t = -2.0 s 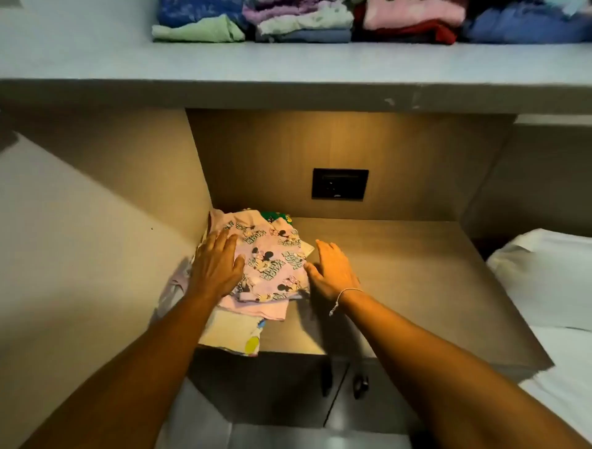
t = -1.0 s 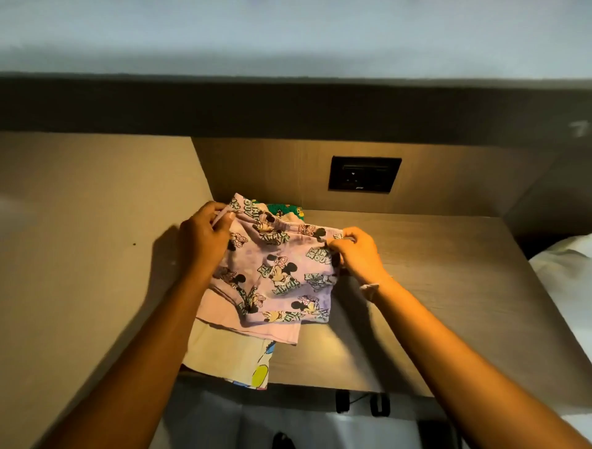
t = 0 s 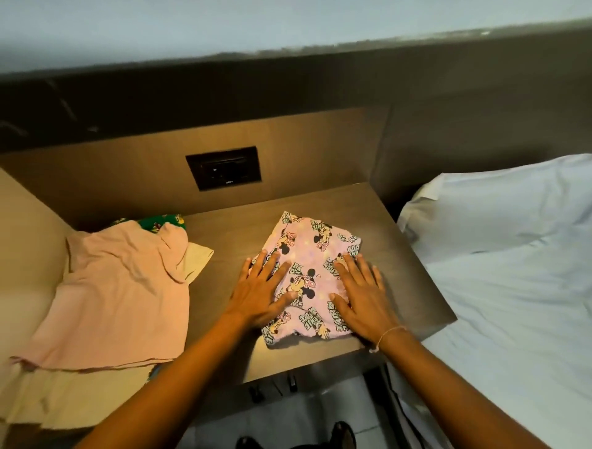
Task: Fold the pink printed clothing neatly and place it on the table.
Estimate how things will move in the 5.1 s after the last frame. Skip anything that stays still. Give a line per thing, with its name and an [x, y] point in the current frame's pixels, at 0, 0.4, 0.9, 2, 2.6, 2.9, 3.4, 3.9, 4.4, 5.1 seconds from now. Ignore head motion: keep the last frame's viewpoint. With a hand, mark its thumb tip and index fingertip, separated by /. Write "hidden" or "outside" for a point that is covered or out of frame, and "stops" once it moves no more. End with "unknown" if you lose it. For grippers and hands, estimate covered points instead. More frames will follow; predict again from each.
pink Minnie Mouse printed shorts: [310, 276] [308, 276] [306, 286] [310, 290] [310, 295] [306, 303] [304, 311] [313, 303] [306, 296] [361, 276]
left hand: [295, 290]/[289, 258] [290, 312]/[285, 270] [256, 336]/[262, 330] [306, 303]/[290, 270] [274, 350]/[291, 311] [283, 369]/[292, 320] [285, 321]/[283, 306] [299, 285]/[288, 269] [299, 306]/[277, 269] [356, 293]/[341, 259]
right hand: [332, 293]/[338, 261] [336, 306]/[336, 273] [360, 334]/[351, 327] [342, 301]/[339, 270] [324, 378]/[317, 325] [326, 366]/[315, 344] [319, 317]/[333, 314] [330, 299]/[342, 276] [318, 297]/[330, 267] [374, 287]/[383, 249]

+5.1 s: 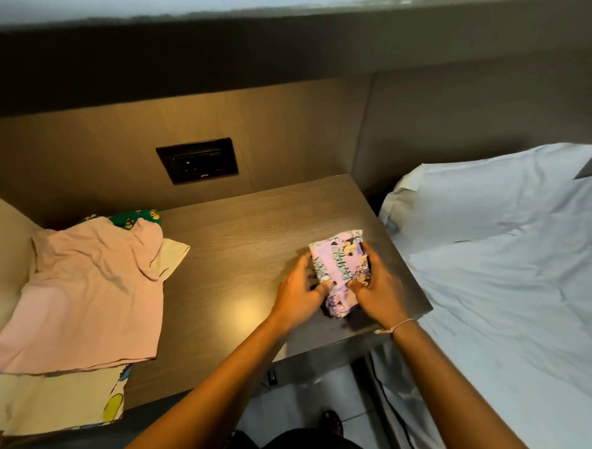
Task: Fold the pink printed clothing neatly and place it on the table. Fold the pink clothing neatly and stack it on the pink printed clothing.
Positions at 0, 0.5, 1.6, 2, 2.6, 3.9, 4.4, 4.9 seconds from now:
pink Minnie Mouse printed shorts: [339, 268] [379, 271] hidden hidden [374, 272] stops
pink T-shirt with flower motif: [92, 298] [92, 298] [93, 295] [89, 297] [22, 295] [266, 292] [257, 286] [256, 292]
left hand: [332, 286]/[318, 252] [381, 298]/[361, 253] [130, 364]/[124, 362] [108, 360]/[106, 362] outside [235, 271]/[228, 246] [216, 308]/[217, 287] [186, 396]/[189, 370]
right hand: [351, 280]/[360, 241] [389, 277]/[387, 245] [157, 257]/[144, 248] [146, 264]/[143, 257] [104, 235]/[114, 215] [287, 259]/[292, 235] [303, 291]/[298, 271] [344, 348]/[331, 334]

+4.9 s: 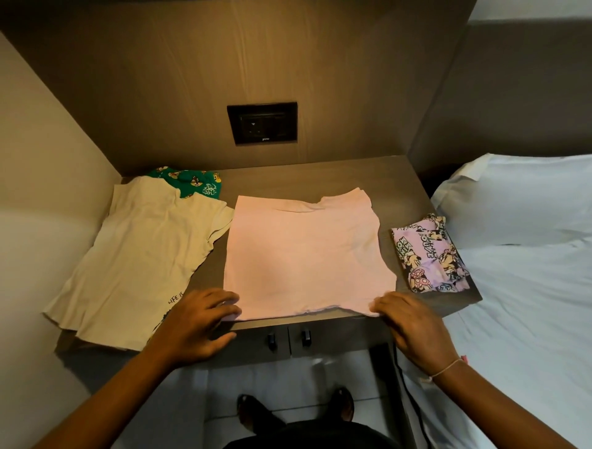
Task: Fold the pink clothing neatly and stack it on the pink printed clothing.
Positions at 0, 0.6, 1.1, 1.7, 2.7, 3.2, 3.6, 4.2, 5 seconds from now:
pink T-shirt with flower motif: [305, 256] [308, 276] [299, 266] [298, 259] [313, 245] [309, 245] [304, 260] [312, 265] [311, 259]
left hand: [237, 336]/[239, 315] [234, 263]/[233, 263] [246, 238]/[240, 219] [241, 252]/[242, 241] [309, 212]/[308, 200] [285, 320]/[297, 290] [290, 333]/[289, 323] [295, 228]/[292, 230] [304, 256]/[297, 256]
right hand: [386, 322]/[375, 307] [378, 261]/[377, 259] [351, 233]/[346, 212] [359, 240]/[357, 231] [321, 323]/[321, 297] [322, 327]/[314, 300] [324, 327]/[313, 315] [320, 231]/[324, 224] [321, 263]/[326, 262]

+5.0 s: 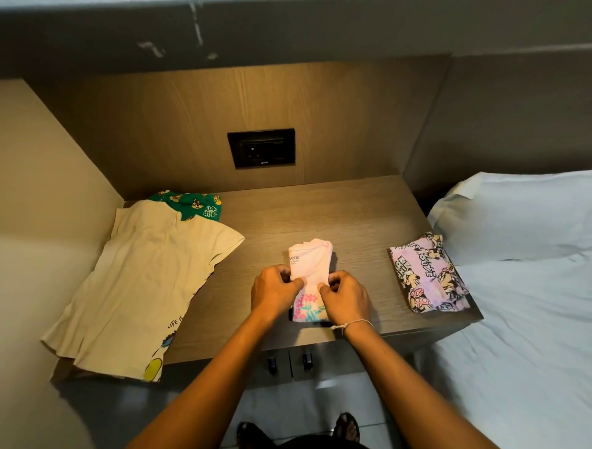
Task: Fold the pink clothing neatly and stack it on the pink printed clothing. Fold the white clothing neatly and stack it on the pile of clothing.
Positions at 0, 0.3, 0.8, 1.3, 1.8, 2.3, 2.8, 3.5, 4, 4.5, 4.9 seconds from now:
pink T-shirt with flower motif: [311, 280] [332, 268] [452, 258] [454, 264] [421, 264] stops
white T-shirt with cartoon print: [143, 282] [143, 282] [143, 282] [143, 282] [143, 282] [153, 278] [151, 275] [207, 145] [299, 279] stops
left hand: [304, 277]/[297, 277] [318, 272]/[307, 251] [430, 271]/[412, 231] [436, 294]/[411, 244] [259, 296]/[250, 271] [147, 383]/[146, 367] [142, 376]/[145, 361] [86, 114]/[92, 114] [225, 321]/[232, 312] [186, 266]/[174, 247] [238, 275]/[236, 261]
right hand: [321, 284]/[326, 283] [340, 282]/[349, 254] [444, 261]/[456, 232] [441, 272]/[434, 244] [327, 256]/[320, 230] [226, 248]/[223, 246] [229, 252]/[228, 249] [368, 82]/[326, 89] [362, 311]/[364, 313] [322, 264]/[330, 239] [338, 256]/[337, 243]

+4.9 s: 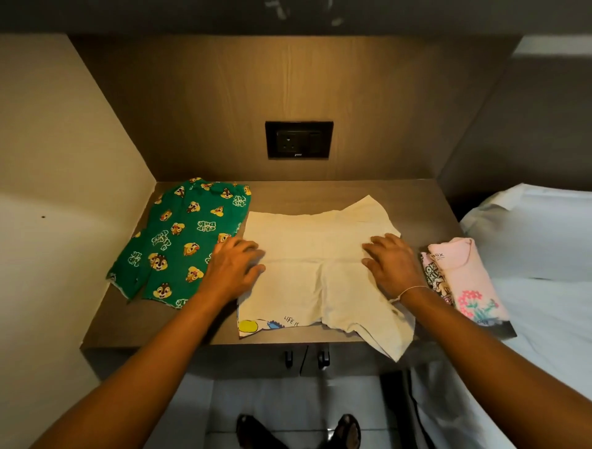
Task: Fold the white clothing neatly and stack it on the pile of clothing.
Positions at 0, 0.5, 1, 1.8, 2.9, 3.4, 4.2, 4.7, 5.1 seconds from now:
white T-shirt with cartoon print: [319, 273] [316, 242] [322, 264] [323, 280] [310, 280] [312, 280] [308, 285] [321, 264] [321, 262]
left hand: [264, 265]/[262, 251] [244, 212]/[246, 212] [245, 286]/[246, 281] [273, 271]/[267, 246] [267, 270]/[261, 244] [263, 256]/[262, 242] [280, 305]/[268, 276] [309, 229]/[311, 215] [305, 313]/[317, 281]
right hand: [366, 257]/[365, 243] [381, 209]/[378, 214] [384, 293]/[381, 286] [379, 272]/[393, 246] [352, 273]/[360, 245] [361, 255]/[351, 233] [380, 282]/[363, 266] [351, 332]/[343, 309] [343, 356]/[338, 311]

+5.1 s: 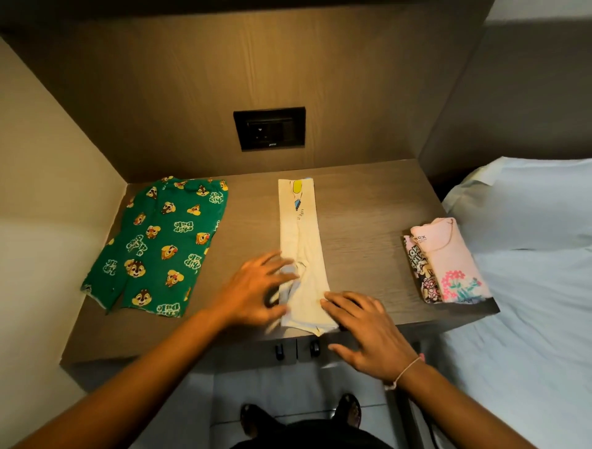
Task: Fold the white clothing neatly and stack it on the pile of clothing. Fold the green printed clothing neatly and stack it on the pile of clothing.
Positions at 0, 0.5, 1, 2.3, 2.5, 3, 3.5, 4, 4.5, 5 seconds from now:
white T-shirt with cartoon print: [302, 255] [297, 273] [291, 261] [402, 243] [457, 244] [450, 264] [441, 243] stops
green cartoon printed shorts: [159, 243] [159, 243] [159, 243] [159, 243] [159, 243] [159, 243] [159, 243] [157, 247] [214, 269] [269, 169]
left hand: [289, 308]/[300, 274] [288, 342]/[291, 333] [275, 231]/[266, 243] [392, 250]/[371, 195] [445, 247]/[417, 194] [446, 294]/[433, 236] [307, 268]/[285, 232] [169, 311]/[169, 311] [126, 273]/[126, 271] [144, 176]/[148, 170]
right hand: [330, 348]/[323, 303] [337, 339]/[320, 322] [302, 229]/[304, 219] [414, 239]/[435, 209] [466, 235]/[485, 207] [462, 257]/[459, 227] [377, 227]/[378, 197] [223, 211]/[217, 204] [276, 219]/[278, 218] [346, 202]/[349, 200]

